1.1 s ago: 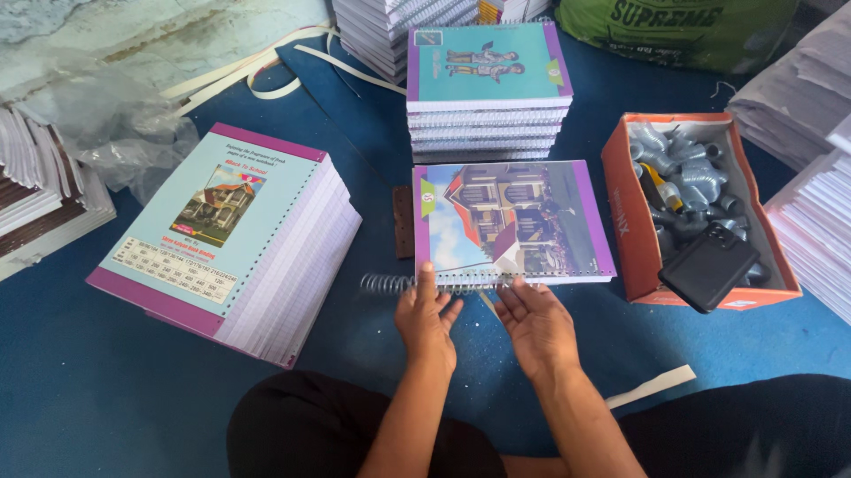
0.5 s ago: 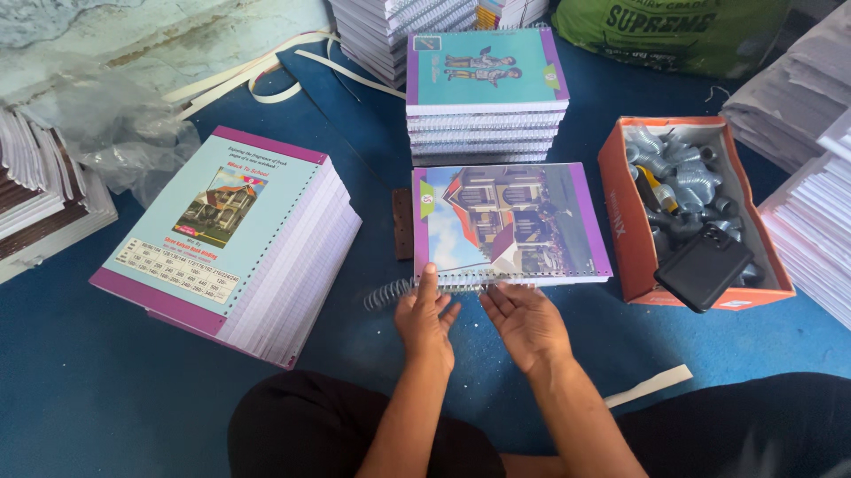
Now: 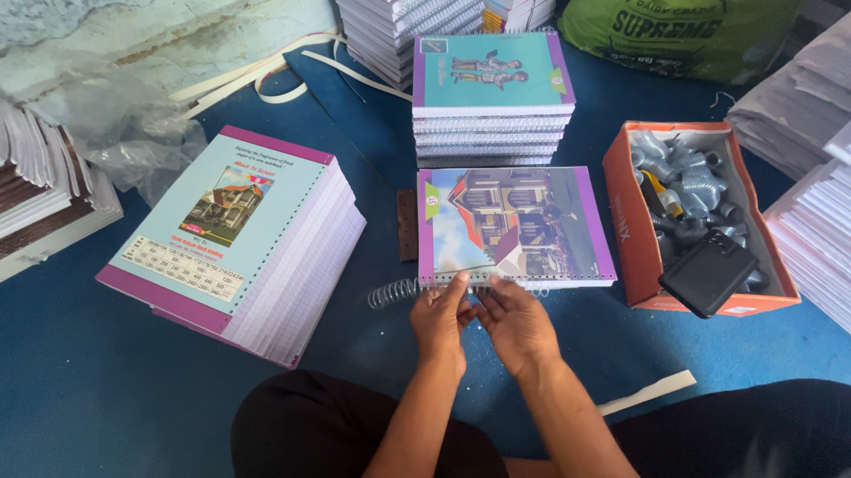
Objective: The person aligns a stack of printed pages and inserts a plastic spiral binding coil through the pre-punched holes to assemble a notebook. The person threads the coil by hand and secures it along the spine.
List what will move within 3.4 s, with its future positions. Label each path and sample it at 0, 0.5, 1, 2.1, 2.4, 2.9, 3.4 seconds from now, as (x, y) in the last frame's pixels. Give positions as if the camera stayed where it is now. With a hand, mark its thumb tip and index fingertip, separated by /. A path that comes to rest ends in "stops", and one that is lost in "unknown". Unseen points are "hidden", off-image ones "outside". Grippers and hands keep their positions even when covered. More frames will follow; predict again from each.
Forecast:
left hand: (464, 274)/(458, 279) (434, 281)/(428, 280) (434, 281)/(426, 272) (429, 269)/(440, 286) (438, 287)/(429, 273) (421, 284)/(427, 281) (415, 283)/(425, 283)
right hand: (498, 281)/(492, 276) (498, 274)/(490, 283) (497, 267)/(493, 287) (506, 283)/(507, 277) (510, 268)/(500, 285) (492, 272)/(487, 285) (498, 286)/(495, 286)

